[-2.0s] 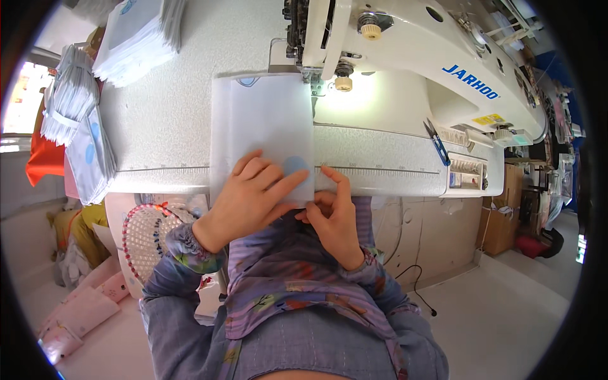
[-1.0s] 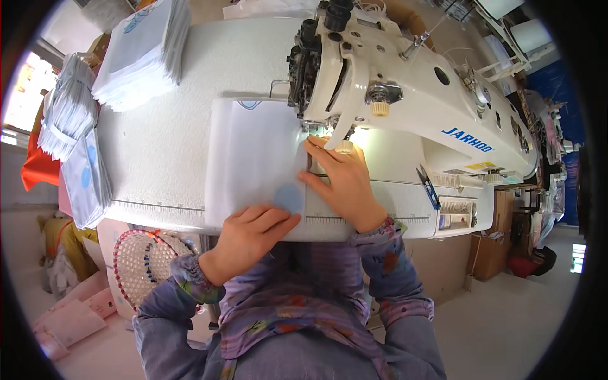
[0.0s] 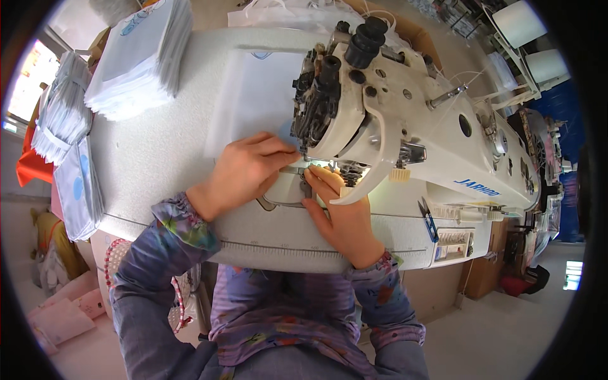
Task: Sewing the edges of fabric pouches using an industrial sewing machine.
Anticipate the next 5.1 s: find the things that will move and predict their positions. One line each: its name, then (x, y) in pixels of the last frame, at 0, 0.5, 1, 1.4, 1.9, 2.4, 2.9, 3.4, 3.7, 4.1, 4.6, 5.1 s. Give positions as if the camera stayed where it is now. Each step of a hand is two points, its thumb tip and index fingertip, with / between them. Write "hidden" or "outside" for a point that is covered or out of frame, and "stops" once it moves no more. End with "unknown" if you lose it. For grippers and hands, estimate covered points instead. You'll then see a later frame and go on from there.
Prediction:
white fabric pouch with blue dot: (261, 106) (233, 141) (246, 201) (246, 179) (258, 187) (268, 192) (272, 155) (272, 106) (265, 105) (246, 192) (247, 180) (246, 151)
left hand: (277, 168)/(292, 158) (268, 170)/(273, 143) (272, 206)/(291, 188) (268, 183)/(286, 177) (268, 186)/(291, 172) (287, 216)/(296, 184) (269, 209)/(290, 202) (267, 160)/(290, 162) (269, 157)/(289, 147) (295, 203)/(304, 170) (286, 219)/(293, 203) (270, 194)/(290, 192)
right hand: (309, 203)/(309, 175) (313, 201)/(311, 175) (302, 220)/(302, 190) (298, 212)/(302, 180) (300, 206)/(303, 176) (308, 204)/(306, 178) (313, 207)/(305, 185) (315, 198)/(308, 169) (318, 191)/(312, 166) (328, 179)/(319, 159) (326, 201)/(309, 184) (325, 203)/(304, 189)

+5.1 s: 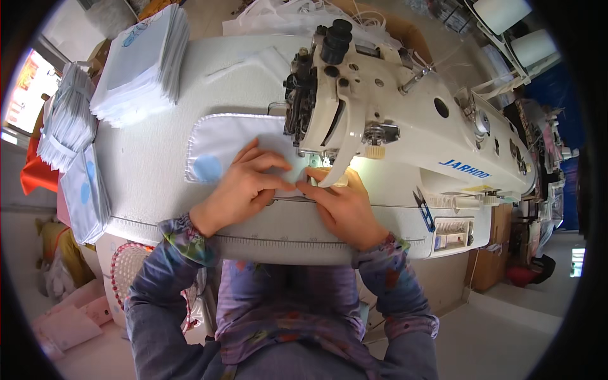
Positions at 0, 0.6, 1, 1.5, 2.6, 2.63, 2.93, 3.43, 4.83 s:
white fabric pouch with blue dot: (245, 152) (252, 113) (237, 136) (83, 197) stops
white fabric pouch with blue cup print: (136, 53) (136, 53) (136, 53) (136, 53) (239, 219) (241, 222) (249, 226) (241, 224) (255, 209)
left hand: (269, 191)/(288, 189) (233, 107)/(238, 100) (196, 126)/(188, 122) (66, 223)/(53, 233) (249, 273)/(259, 250) (255, 277)/(265, 254) (259, 172)/(253, 159) (263, 162)/(248, 159) (270, 231)/(273, 218)
right hand: (321, 197)/(301, 185) (324, 186)/(311, 165) (333, 179)/(320, 163) (337, 173)/(326, 158) (285, 236)/(291, 195) (285, 237)/(292, 195) (285, 245)/(295, 204) (275, 244)/(291, 208) (300, 268)/(311, 225)

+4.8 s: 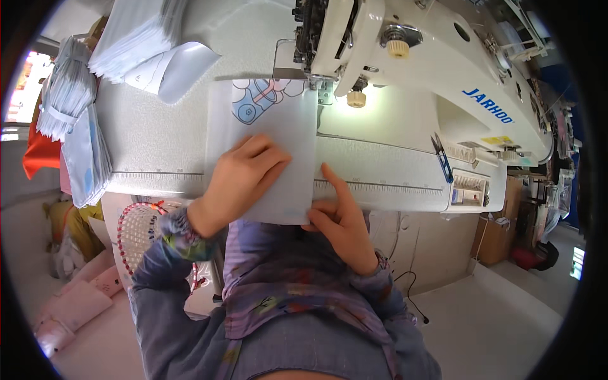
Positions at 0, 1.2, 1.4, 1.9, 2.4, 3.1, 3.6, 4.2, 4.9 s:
white fabric pouch with blue cup print: (263, 150) (259, 149) (259, 149) (259, 149) (259, 149) (261, 145) (262, 133) (264, 78) (262, 47)
white fabric piece with bear and cup print: (173, 72) (173, 72) (180, 70) (129, 15) (135, 10) stops
left hand: (279, 173)/(282, 159) (257, 185)/(255, 150) (169, 81)/(159, 59) outside (241, 175)/(254, 154) (270, 218)/(290, 199) (274, 206)/(296, 189) (276, 138)/(296, 123) (290, 73)/(302, 66)
right hand: (311, 215)/(323, 168) (397, 103)/(400, 86) (383, 135)/(386, 118) (384, 142)/(385, 126) (353, 202)/(354, 181) (308, 206)/(305, 182) (333, 129)/(316, 106) (336, 134)/(315, 110) (334, 136)/(314, 111)

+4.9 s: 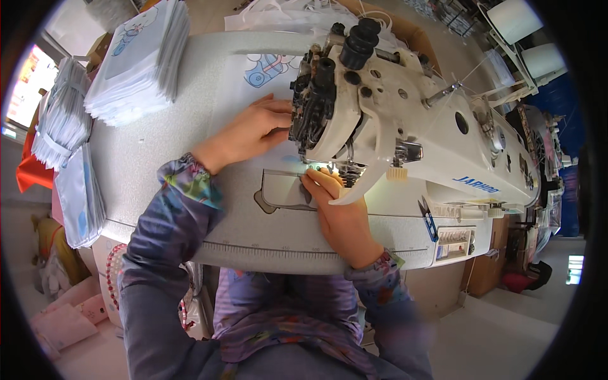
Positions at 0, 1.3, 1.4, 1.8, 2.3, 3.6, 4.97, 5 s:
white fabric pouch with blue cup print: (258, 103) (250, 191) (252, 185) (251, 179) (260, 185) (265, 111) (242, 181) (242, 179)
left hand: (285, 137)/(297, 130) (269, 200)/(285, 184) (264, 195)/(285, 185) (257, 178)/(286, 176) (258, 182)/(288, 177) (270, 167)/(290, 167) (290, 201)/(299, 180) (287, 206)/(296, 189)

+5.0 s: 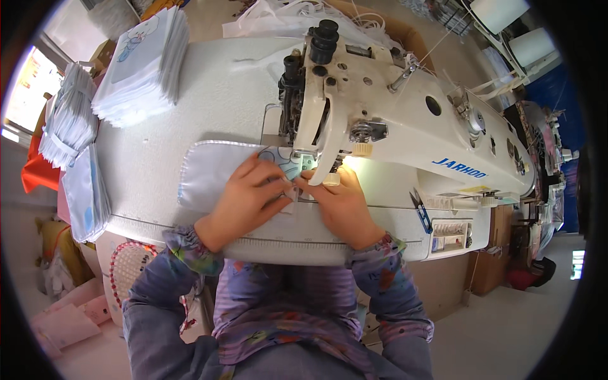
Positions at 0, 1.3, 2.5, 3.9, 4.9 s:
white fabric pouch with blue cup print: (239, 177) (241, 122) (85, 194) stops
white fabric piece with bear and cup print: (136, 54) (136, 54) (136, 54) (241, 223) (255, 221)
left hand: (281, 200)/(290, 183) (266, 146)/(281, 135) (97, 138)/(80, 119) (250, 161)/(246, 154) (293, 199)/(296, 168)
right hand: (323, 193)/(301, 175) (326, 190)/(304, 173) (265, 222)/(252, 200) (279, 236)/(289, 199) (288, 243)/(297, 211)

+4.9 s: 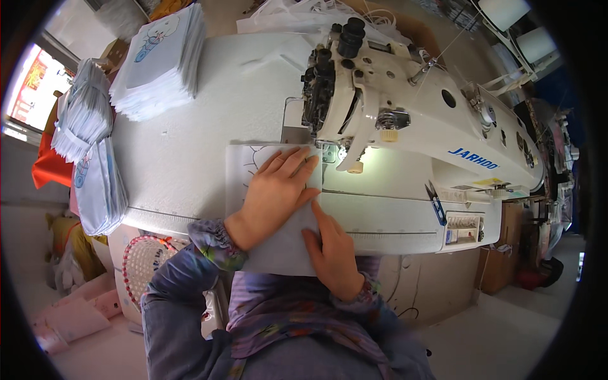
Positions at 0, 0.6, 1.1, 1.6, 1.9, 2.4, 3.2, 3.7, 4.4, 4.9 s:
white fabric piece with bear and cup print: (274, 209) (272, 193) (272, 188) (267, 198) (265, 194) (272, 190) (272, 113) (271, 100) (262, 183) (265, 164)
left hand: (310, 189)/(314, 158) (310, 188)/(311, 173) (291, 257)/(307, 235) (283, 259)/(304, 240) (281, 257)/(303, 240) (283, 258)/(302, 242) (287, 167)/(305, 155) (294, 128)/(303, 120) (285, 189)/(300, 177) (270, 164)/(294, 164)
right hand: (304, 232)/(314, 200) (314, 240)/(320, 208) (312, 249)/(319, 220) (358, 138)/(361, 125) (384, 130)/(387, 122) (338, 182)/(318, 161) (339, 186)/(318, 164) (337, 187)/(317, 163) (333, 194)/(313, 174) (329, 189)/(313, 163)

